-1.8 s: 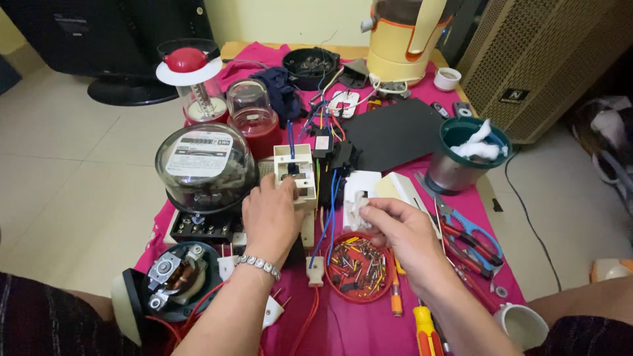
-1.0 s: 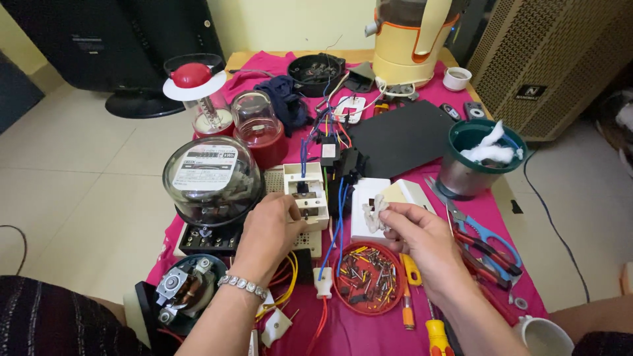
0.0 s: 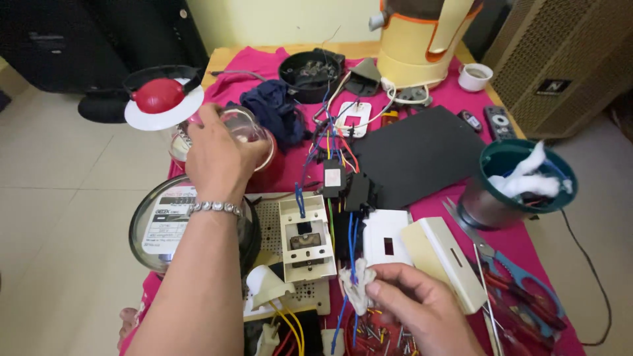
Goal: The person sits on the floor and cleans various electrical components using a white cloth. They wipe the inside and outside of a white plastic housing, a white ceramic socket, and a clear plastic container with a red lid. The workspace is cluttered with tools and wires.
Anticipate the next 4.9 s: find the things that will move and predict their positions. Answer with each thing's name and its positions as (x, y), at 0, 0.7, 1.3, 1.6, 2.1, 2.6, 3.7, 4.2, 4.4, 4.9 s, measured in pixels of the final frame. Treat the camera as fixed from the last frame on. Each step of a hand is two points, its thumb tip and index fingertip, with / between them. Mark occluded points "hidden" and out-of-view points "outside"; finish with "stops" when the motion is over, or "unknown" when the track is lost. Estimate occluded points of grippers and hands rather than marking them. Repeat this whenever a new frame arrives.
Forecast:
small white cloth: (357, 287) (412, 184) (406, 171) (401, 143) (417, 133) (392, 135) (346, 153) (333, 168) (383, 147) (378, 155)
clear plastic container with red lid: (247, 146) (342, 178) (368, 211) (371, 197) (378, 171) (363, 181) (334, 181) (333, 188) (344, 185) (348, 185)
left hand: (261, 136)/(216, 108) (315, 178)/(316, 171) (324, 211)/(374, 230) (343, 210)/(364, 206) (390, 207)/(345, 154) (353, 174)/(344, 168) (368, 192)/(313, 165) (356, 186)/(310, 174) (351, 176)/(314, 178) (333, 185)/(355, 185)
right hand: (378, 289)/(368, 279) (428, 185)/(420, 181) (410, 173)/(399, 155) (416, 156)/(413, 172) (429, 136)/(422, 165) (408, 121)/(383, 111) (344, 155)/(344, 143) (336, 172)/(334, 160) (387, 141)/(389, 129) (392, 152)/(383, 142)

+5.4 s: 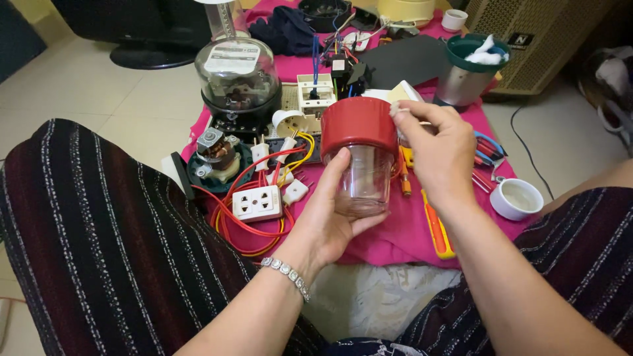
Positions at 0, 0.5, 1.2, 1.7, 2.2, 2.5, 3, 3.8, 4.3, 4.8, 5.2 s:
small white cloth: (398, 115) (390, 110) (390, 115) (393, 105) (374, 119) (332, 142) (368, 130) (374, 118) (385, 121) (329, 137) (380, 120)
clear plastic container with red lid: (360, 154) (354, 147) (347, 144) (355, 157) (341, 148) (340, 157) (334, 150) (336, 143) (341, 136) (331, 154) (342, 156)
left hand: (343, 155)/(367, 159) (326, 146)/(370, 155) (332, 145)/(358, 144) (339, 148)/(364, 150) (312, 124)/(330, 149) (322, 131)/(315, 160) (290, 132)/(345, 151) (290, 124)/(349, 142) (300, 125)/(329, 134) (314, 145)/(335, 152) (317, 136)/(341, 151)
right hand: (399, 116)/(400, 108) (395, 116)/(391, 109) (394, 116)/(388, 105) (399, 111)/(394, 105) (373, 122)/(372, 118) (338, 149)/(333, 136) (363, 137)/(362, 122) (365, 128)/(371, 109) (383, 121)/(381, 118) (327, 151)/(325, 138) (381, 115)/(375, 108)

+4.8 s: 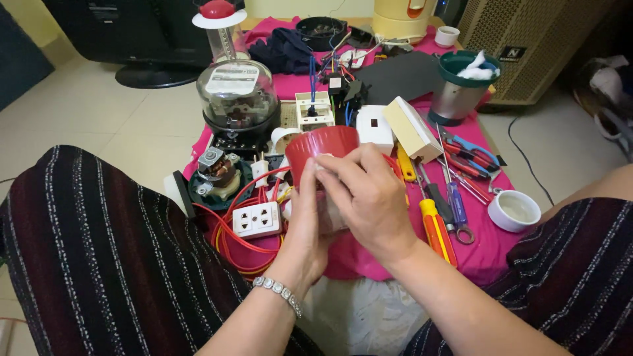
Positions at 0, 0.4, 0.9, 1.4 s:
small white cloth: (321, 158) (371, 140) (375, 141) (379, 143)
clear plastic container with red lid: (324, 173) (336, 175) (342, 171) (336, 170)
left hand: (307, 166)/(329, 170) (310, 157)/(335, 169) (289, 148)/(351, 159) (296, 144)/(312, 157)
right hand: (320, 171)/(318, 159) (373, 135)/(367, 128) (375, 146)/(369, 149) (380, 142)/(377, 137)

